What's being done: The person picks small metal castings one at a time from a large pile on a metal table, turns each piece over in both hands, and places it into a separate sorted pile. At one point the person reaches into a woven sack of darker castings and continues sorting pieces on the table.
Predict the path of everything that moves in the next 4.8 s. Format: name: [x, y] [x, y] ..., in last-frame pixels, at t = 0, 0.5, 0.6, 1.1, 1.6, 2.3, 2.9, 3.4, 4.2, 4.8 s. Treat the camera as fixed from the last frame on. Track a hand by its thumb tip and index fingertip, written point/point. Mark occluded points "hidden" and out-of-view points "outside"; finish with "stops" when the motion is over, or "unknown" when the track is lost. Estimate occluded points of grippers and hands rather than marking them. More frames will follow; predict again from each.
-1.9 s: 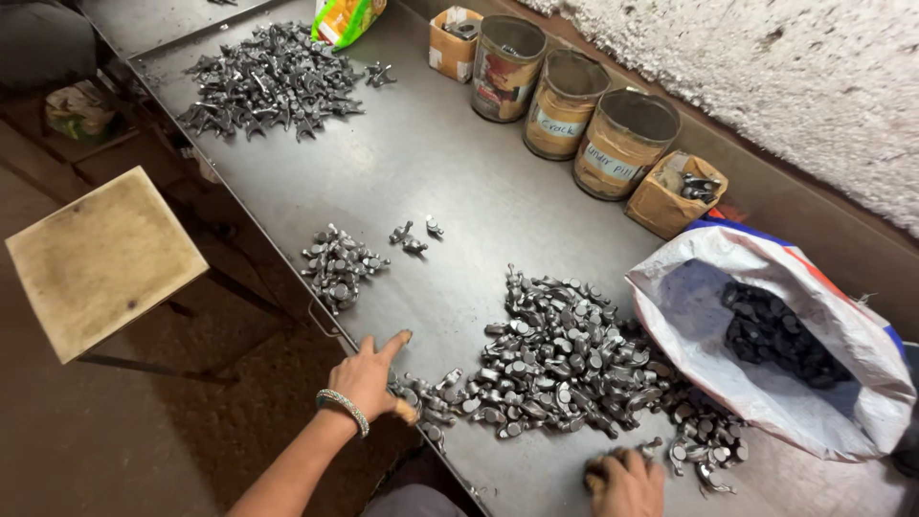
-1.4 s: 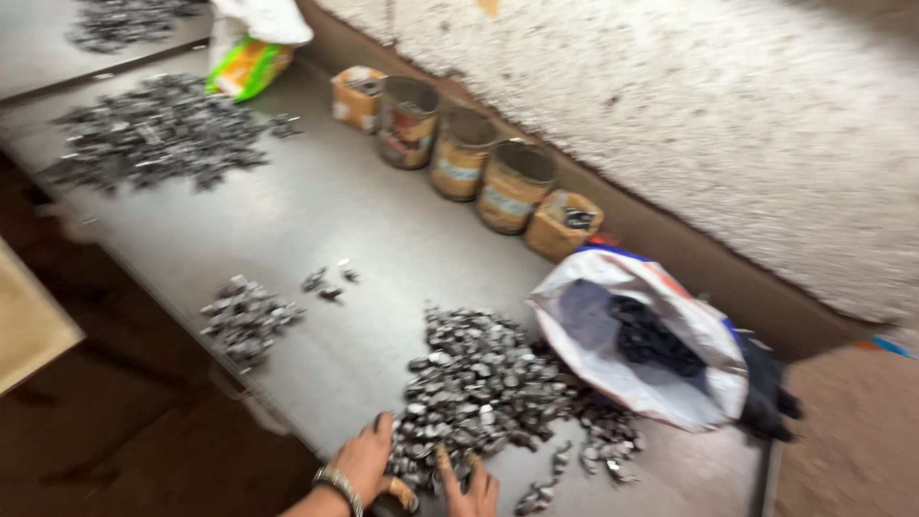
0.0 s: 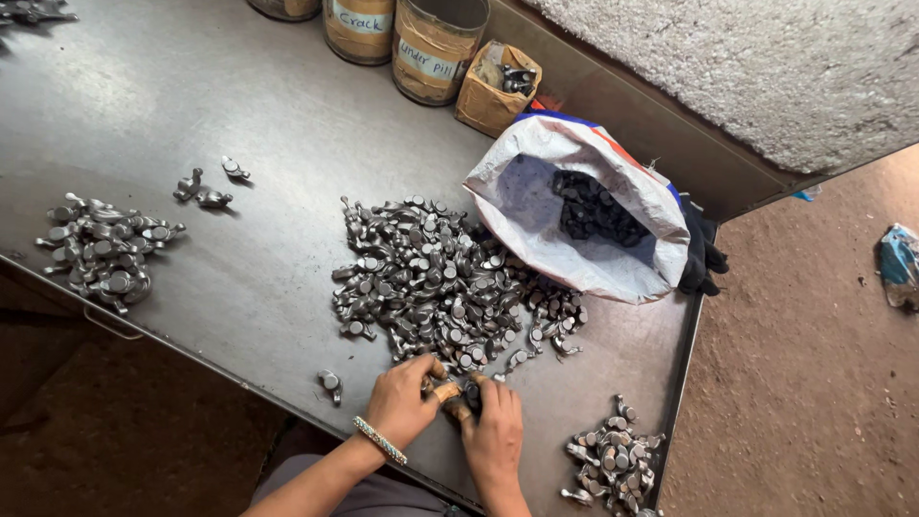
small silver metal casting: [468, 392] [512, 417] [518, 426] [618, 445] hidden hidden hidden hidden hidden hidden
small silver metal casting: hidden [498, 389] [498, 389] [498, 389] [491, 379] [503, 378] [538, 423] [631, 472] hidden hidden
left hand: [451, 386]/[437, 375] [446, 396]/[442, 393] [453, 399]/[451, 398] [461, 416]/[454, 400] [438, 420]/[439, 388] [434, 426]/[440, 377] [445, 429]/[453, 381] [446, 429]/[451, 382] [405, 431]/[409, 379] [406, 416]/[403, 379]
right hand: [455, 407]/[476, 378] [525, 424]/[525, 397] [524, 432]/[525, 401] [611, 453]/[619, 430] [495, 393]/[509, 378] [488, 382]/[510, 362] [552, 436]/[552, 392] [627, 481]/[633, 453] [482, 421]/[470, 394] [478, 402]/[489, 391]

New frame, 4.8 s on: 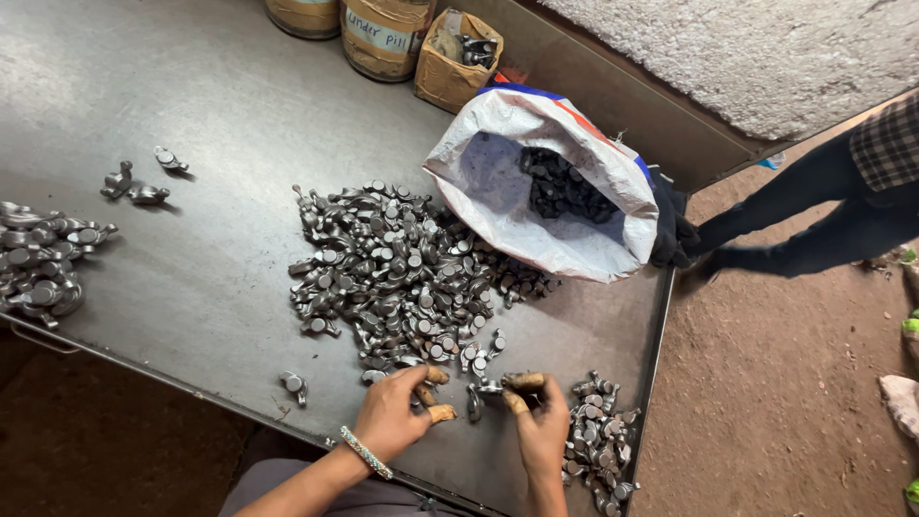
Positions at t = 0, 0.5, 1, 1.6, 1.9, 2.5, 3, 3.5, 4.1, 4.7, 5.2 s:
small silver metal casting: hidden hidden hidden hidden hidden hidden hidden [524, 300] [528, 332] [493, 353] [492, 357]
left hand: [447, 412]/[441, 378] [465, 401]/[461, 377] [463, 398]/[461, 376] [464, 399]/[463, 388] [471, 397]/[473, 411] [459, 366]/[462, 375] [456, 359]/[457, 370] [474, 356]/[472, 366] [495, 368]/[486, 355] [476, 352]/[468, 354] [477, 353]/[469, 358]
right hand: [508, 392]/[518, 382] [504, 402]/[516, 390] [500, 403]/[509, 388] [503, 396]/[506, 380] [504, 394]/[502, 387] [541, 343]/[552, 332] [518, 357]/[527, 341] [526, 315]/[524, 291] [529, 341]/[539, 329] [512, 357]/[509, 343] [510, 359]/[506, 347]

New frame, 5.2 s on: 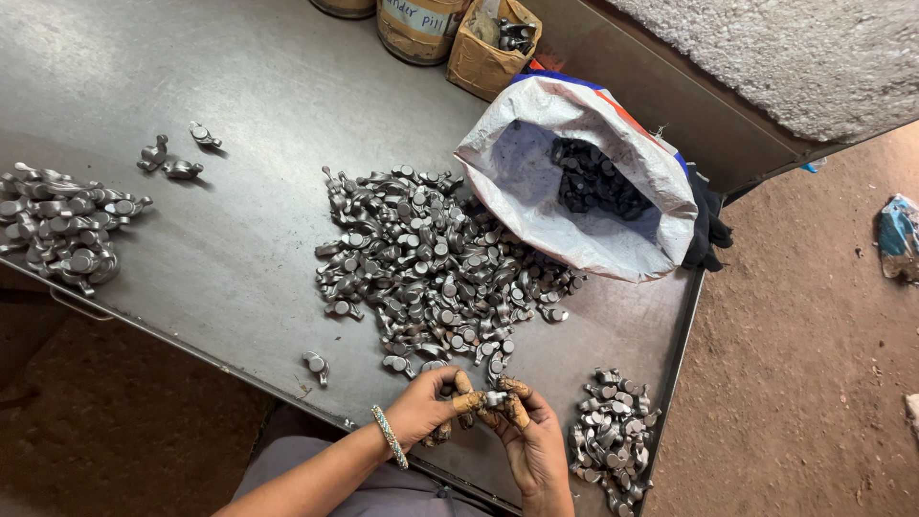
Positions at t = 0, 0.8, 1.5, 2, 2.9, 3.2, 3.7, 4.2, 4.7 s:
small silver metal casting: hidden hidden [496, 331] [476, 356] [468, 377] [466, 376] [459, 387] [451, 390] [455, 382]
handful of silver castings: hidden [447, 430] [431, 403] [418, 388] [423, 392] [425, 396] [422, 401] [414, 407] [414, 396]
left hand: [478, 398]/[468, 401] [473, 399]/[477, 416] [450, 367]/[457, 381] [446, 363]/[443, 352] [446, 362]/[438, 371] [445, 363]/[450, 372] [446, 364]/[455, 380] [440, 377]/[451, 389] [442, 372]/[433, 379]
right hand: [514, 401]/[510, 386] [517, 399]/[508, 390] [491, 338]/[510, 308] [480, 368]/[513, 351] [481, 387]/[498, 363] [489, 376]/[484, 366] [481, 372]/[469, 367] [471, 376]/[459, 375] [461, 396]/[467, 395]

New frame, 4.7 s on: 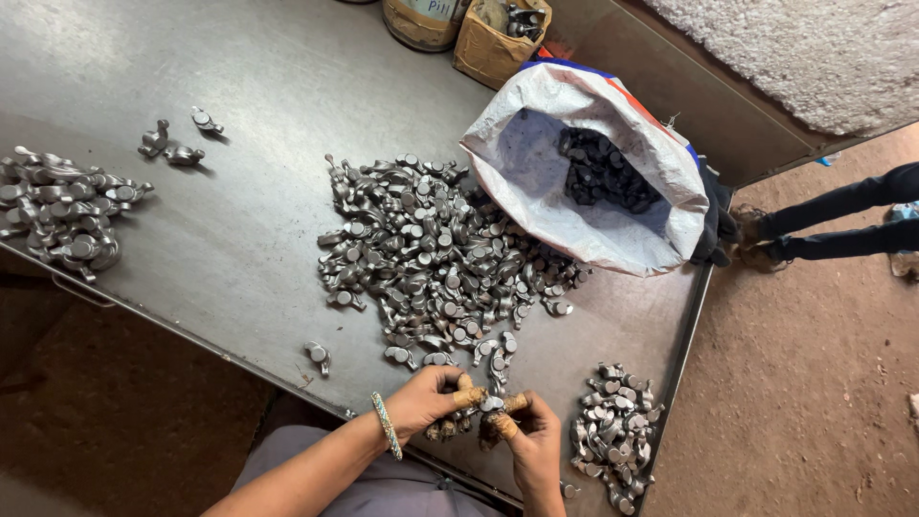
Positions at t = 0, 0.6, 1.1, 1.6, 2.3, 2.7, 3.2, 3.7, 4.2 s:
small silver metal casting: hidden [494, 372] [493, 388] [506, 374] [503, 401] [501, 405] [498, 410] [495, 418] hidden
handful of silver castings: [452, 418] [440, 410] [435, 409] [436, 407] [450, 428] [453, 434] [453, 443] [457, 445] [446, 427]
left hand: [480, 394]/[471, 401] [459, 374]/[466, 393] [458, 384]/[461, 391] [468, 391]/[467, 388] [482, 404]/[475, 411] [478, 398]/[484, 413] [482, 405]/[492, 418] [483, 409]/[492, 419] [464, 387]/[474, 402]
right hand: [497, 417]/[502, 415] [498, 397]/[519, 378] [484, 396]/[494, 380] [516, 385]/[529, 363] [520, 408]/[529, 379] [514, 410]/[516, 387] [519, 401]/[508, 395] [536, 403]/[507, 403] [529, 416]/[547, 399]

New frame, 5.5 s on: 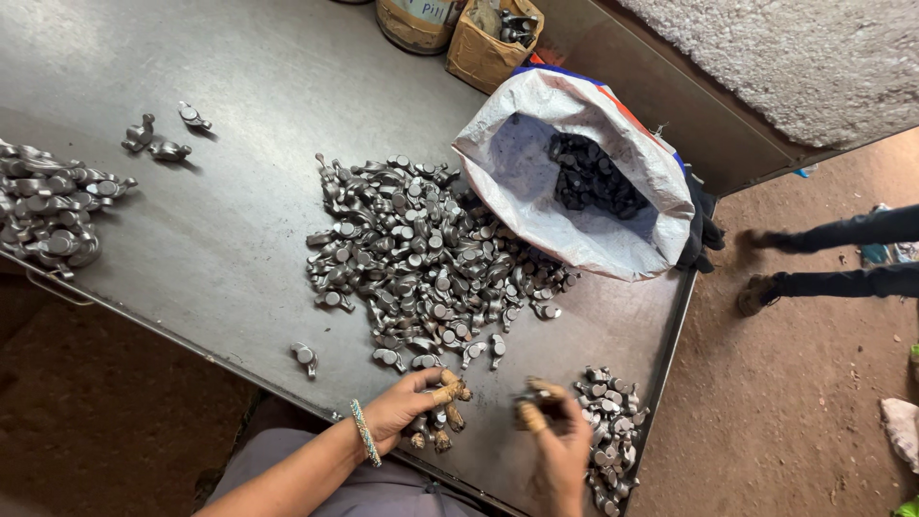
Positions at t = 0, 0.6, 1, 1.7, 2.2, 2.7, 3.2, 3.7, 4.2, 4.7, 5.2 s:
small silver metal casting: [497, 348] [497, 348] [509, 362] [513, 399] [568, 397] hidden hidden hidden hidden hidden hidden
small silver metal casting: [472, 352] [472, 352] [472, 352] [472, 352] [472, 352] [479, 397] [492, 391] [491, 398] [489, 396] [486, 393] [493, 390]
handful of silver castings: [431, 421] [431, 415] [428, 417] [446, 418] [439, 413] [434, 410] [447, 421] [453, 425] [452, 420] [449, 409] [452, 410]
left hand: [453, 390]/[460, 395] [455, 385]/[462, 395] [451, 389]/[457, 395] [470, 390]/[467, 395] [460, 381]/[458, 390] [452, 378]/[453, 383] [473, 393]/[467, 401] [478, 396]/[474, 402] [472, 385]/[475, 390] [477, 405]/[474, 384] [477, 398]/[473, 387]
right hand: [526, 410]/[535, 389] [509, 372]/[521, 342] [506, 372]/[518, 343] [513, 406]/[527, 393] [548, 391]/[563, 379] [483, 410]/[481, 390] [517, 395]/[513, 382] [517, 402]/[513, 391] [516, 406]/[514, 393] [539, 399]/[510, 387] [509, 415]/[513, 378]

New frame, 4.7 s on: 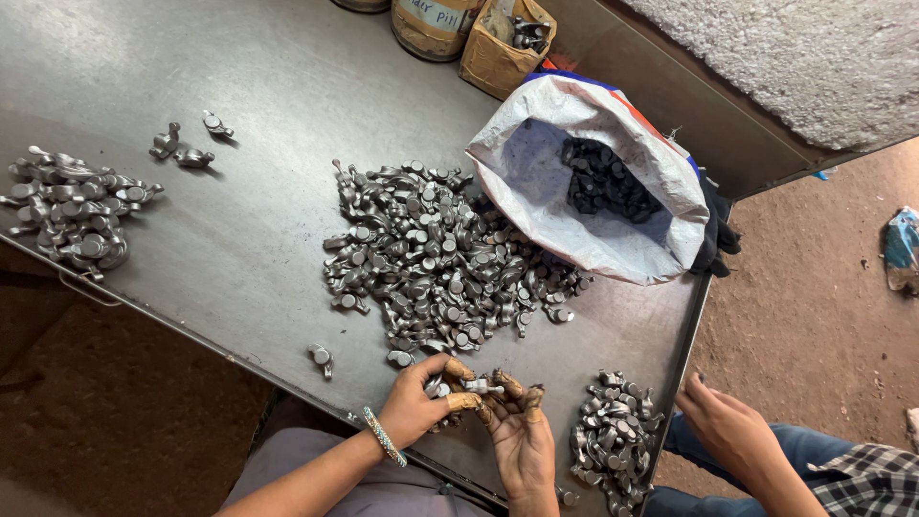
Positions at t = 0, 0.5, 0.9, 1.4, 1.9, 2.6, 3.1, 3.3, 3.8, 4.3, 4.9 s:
small silver metal casting: [481, 386] [488, 384] [490, 399] [494, 401] [498, 404] [502, 403] hidden hidden hidden hidden hidden
handful of silver castings: [442, 402] [447, 403] [451, 420] [453, 421] [459, 419] [465, 433] [469, 382] [529, 269] hidden hidden hidden
left hand: [471, 398]/[468, 377] [472, 392]/[468, 381] [468, 394]/[473, 392] [475, 391]/[481, 398] [482, 386]/[489, 390] [489, 393]/[503, 403] [476, 338]/[488, 350] [525, 216]/[538, 236] [502, 308]/[497, 287] [419, 375]/[415, 335] [489, 395]/[493, 373]
right hand: [536, 395]/[507, 383] [505, 410]/[510, 373] [495, 413]/[501, 385] [504, 414]/[506, 398] [512, 422]/[514, 412] [531, 393]/[525, 389] [508, 370]/[510, 353] [481, 376]/[473, 339] [488, 399]/[488, 383] [490, 393]/[523, 375] [487, 412]/[511, 378]

